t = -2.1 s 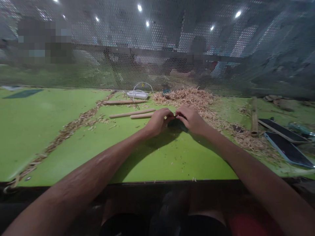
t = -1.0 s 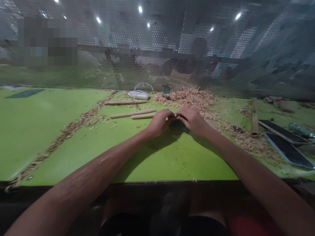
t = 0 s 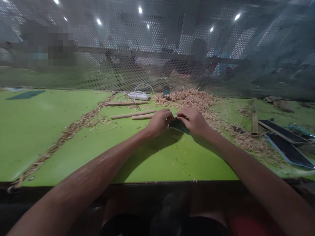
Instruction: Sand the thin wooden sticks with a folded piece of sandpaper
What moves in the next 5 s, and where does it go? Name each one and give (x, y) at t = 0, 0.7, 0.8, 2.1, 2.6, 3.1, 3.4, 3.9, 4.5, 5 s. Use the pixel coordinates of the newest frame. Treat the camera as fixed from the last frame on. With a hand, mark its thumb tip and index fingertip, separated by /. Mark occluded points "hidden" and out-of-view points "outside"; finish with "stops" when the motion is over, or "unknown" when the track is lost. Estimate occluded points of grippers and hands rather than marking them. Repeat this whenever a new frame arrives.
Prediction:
dark blue-green sandpaper piece: (178, 125) (179, 119) (179, 118) (173, 133) (171, 136) (171, 135) (172, 134) (174, 134) (174, 131) (175, 130)
left hand: (174, 118)/(171, 123) (176, 118)/(174, 118) (176, 118)/(175, 117) (180, 119)/(176, 121) (183, 127)/(176, 126) (183, 123)/(175, 122) (183, 121)/(176, 121) (184, 124)/(175, 126) (181, 124)/(175, 122) (181, 122)/(173, 122)
right hand: (178, 117)/(176, 119) (180, 116)/(177, 119) (180, 115)/(178, 117) (175, 116)/(177, 120) (174, 122)/(178, 126) (174, 119)/(176, 122) (175, 117)/(177, 122) stops

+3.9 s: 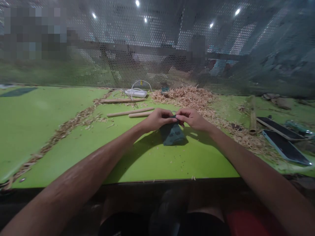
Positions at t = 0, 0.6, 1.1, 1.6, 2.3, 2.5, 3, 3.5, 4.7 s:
dark blue-green sandpaper piece: (172, 132) (173, 129) (174, 128) (173, 126) (169, 131) (169, 131) (170, 128) (175, 120) (173, 120)
left hand: (182, 122)/(173, 124) (179, 121)/(173, 120) (180, 119)/(171, 120) (177, 116)/(173, 117) (177, 123)/(173, 124) (177, 123)/(173, 124) (175, 119)/(173, 121) (179, 118)/(176, 120) (179, 114)/(172, 116)
right hand: (173, 117)/(177, 121) (173, 116)/(177, 120) (173, 116)/(178, 121) (180, 107)/(189, 117) (175, 122)/(176, 124) (174, 123)/(176, 124) (177, 120)/(178, 121) (176, 116)/(179, 117) (176, 116)/(177, 117)

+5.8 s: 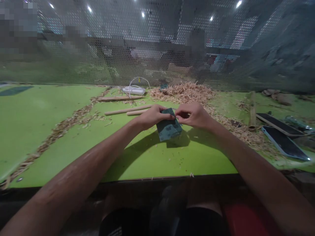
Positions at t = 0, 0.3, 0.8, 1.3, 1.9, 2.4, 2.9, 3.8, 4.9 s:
right hand: (176, 116)/(177, 120) (177, 116)/(177, 117) (176, 120)/(177, 120) (176, 117)/(178, 118) (176, 115)/(178, 113) (175, 120)/(177, 118) (176, 120)/(178, 118) (175, 124)/(179, 122) (174, 113)/(181, 116)

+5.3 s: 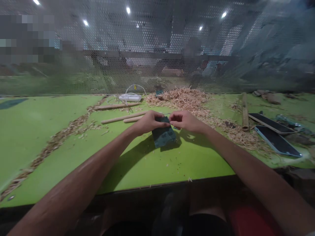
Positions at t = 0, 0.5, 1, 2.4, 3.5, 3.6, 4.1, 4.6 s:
dark blue-green sandpaper piece: (163, 132) (165, 127) (166, 116) (169, 114) (163, 111) (166, 108) (169, 106) (165, 112)
thin wooden stick: (134, 120) (134, 120) (134, 120) (134, 120) (154, 113) (158, 112) (159, 111) (157, 114)
left hand: (173, 127)/(168, 126) (168, 119)/(167, 121) (164, 123)/(167, 120) (167, 119)/(165, 100) (162, 113)/(157, 118) (163, 116)/(160, 119) (163, 114)/(164, 117) (159, 117)/(158, 122)
right hand: (168, 124)/(170, 125) (168, 125)/(170, 126) (173, 114)/(171, 115) (168, 115)/(168, 112) (165, 112)/(157, 105) (169, 110)/(159, 103) (171, 111)/(158, 104) (167, 116)/(156, 111)

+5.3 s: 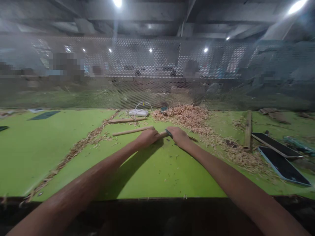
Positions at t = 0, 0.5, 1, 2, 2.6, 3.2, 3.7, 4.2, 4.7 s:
thin wooden stick: (163, 135) (159, 136) (158, 136) (155, 138) (152, 138) (160, 136) (155, 140) (156, 139) (155, 137)
right hand: (169, 135)/(162, 133) (166, 136)/(159, 134) (165, 136)/(157, 133) (164, 137)/(155, 134) (160, 138)/(152, 136) (166, 135)/(160, 133) (162, 139)/(155, 138) (162, 139)/(156, 138) (163, 138)/(154, 136)

